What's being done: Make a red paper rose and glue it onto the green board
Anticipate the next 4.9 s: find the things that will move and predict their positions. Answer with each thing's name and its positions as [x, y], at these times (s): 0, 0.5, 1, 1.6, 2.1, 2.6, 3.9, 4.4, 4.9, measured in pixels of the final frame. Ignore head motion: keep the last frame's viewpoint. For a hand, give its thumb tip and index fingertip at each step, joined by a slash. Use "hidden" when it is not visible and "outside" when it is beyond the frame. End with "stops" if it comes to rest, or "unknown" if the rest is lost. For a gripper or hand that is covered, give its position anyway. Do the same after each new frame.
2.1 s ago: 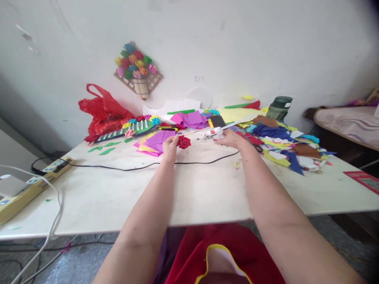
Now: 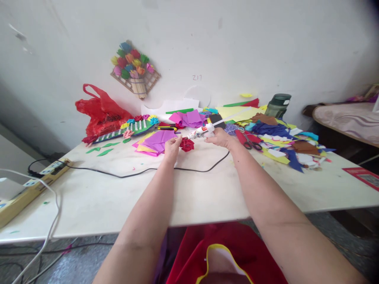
red paper rose: [187, 144] [186, 145] [184, 143] [177, 138] [183, 142] [183, 143] [189, 145] [188, 144] [184, 143]
white hot glue gun: [205, 131] [206, 130] [211, 128] [201, 138] [197, 143] stops
thin wooden stick: hidden [187, 136] [190, 134] [188, 123] [201, 130] [201, 131] [201, 140] stops
left hand: [183, 135]/[183, 142] [183, 135]/[182, 141] [182, 135]/[182, 138] [171, 133]/[172, 135] [178, 135]/[178, 138] [177, 136]/[177, 138] [189, 146]/[189, 141] [187, 145]/[188, 140] [184, 143]/[185, 139]
right hand: [205, 141]/[205, 138] [205, 140]/[205, 138] [208, 139]/[209, 139] [206, 144]/[203, 138] [203, 146]/[199, 139] [201, 144]/[200, 142] [197, 141]/[189, 138] [197, 140]/[189, 136] [198, 140]/[192, 135]

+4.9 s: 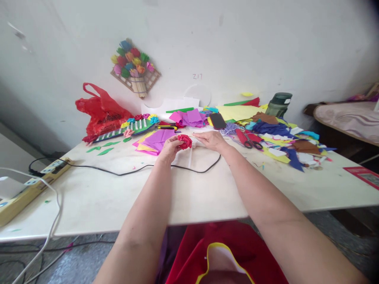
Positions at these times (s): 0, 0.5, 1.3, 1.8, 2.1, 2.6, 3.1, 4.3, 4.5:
thin wooden stick: [200, 138] [211, 135] [196, 127] [210, 136] [219, 142] [236, 152] stops
right hand: [198, 139]/[192, 134] [205, 137]/[204, 136] [197, 140]/[196, 139] [220, 136]/[221, 136] [221, 141]/[222, 139] [200, 135]/[198, 137] [194, 139]/[194, 140] [193, 132]/[196, 135] [195, 128]/[199, 132]

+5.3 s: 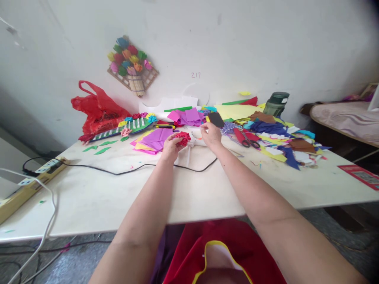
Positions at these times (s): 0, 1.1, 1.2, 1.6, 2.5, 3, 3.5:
left hand: [183, 139]/[180, 134] [178, 134]/[182, 132] [178, 134]/[182, 132] [185, 141]/[184, 135] [182, 139]/[181, 134] [187, 140]/[185, 136] [188, 139]/[189, 136]
right hand: [202, 130]/[200, 127] [188, 139]/[190, 140] [188, 139]/[191, 140] [189, 141]/[193, 144] [190, 142]/[191, 142] stops

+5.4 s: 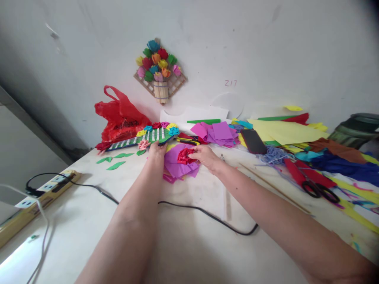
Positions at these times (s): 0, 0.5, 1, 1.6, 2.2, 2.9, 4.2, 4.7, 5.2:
red paper rose: [186, 156] [190, 154] [201, 155] [205, 172] [207, 170] [210, 168] [214, 168] [204, 177] [196, 185]
green guitar-shaped board with paper roses: hidden [153, 126] [170, 129] [181, 145] [182, 145] [186, 145] [183, 149] [170, 150] [169, 150]
right hand: [188, 156]/[186, 152] [192, 154]/[191, 150] [204, 156]/[205, 154] [208, 170]/[209, 170] [209, 169]/[211, 169] [213, 167]/[215, 167] [218, 166]/[219, 167] unknown

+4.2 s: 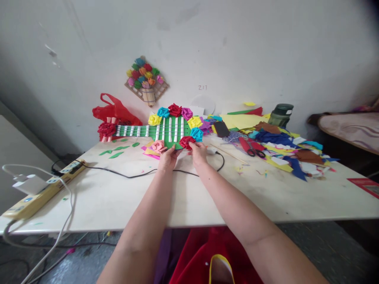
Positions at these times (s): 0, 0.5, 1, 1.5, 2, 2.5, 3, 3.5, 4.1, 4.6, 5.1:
red paper rose: [187, 143] [183, 152] [179, 159] stops
white hot glue gun: [211, 151] [211, 151] [211, 151] [202, 149] [204, 146] [215, 136] [204, 144] [210, 143] [219, 133] [201, 140] [200, 139]
green guitar-shaped board with paper roses: [165, 130] [157, 132] [157, 132] [156, 132] [155, 133] [156, 132] [164, 129] [163, 129] [158, 131] stops

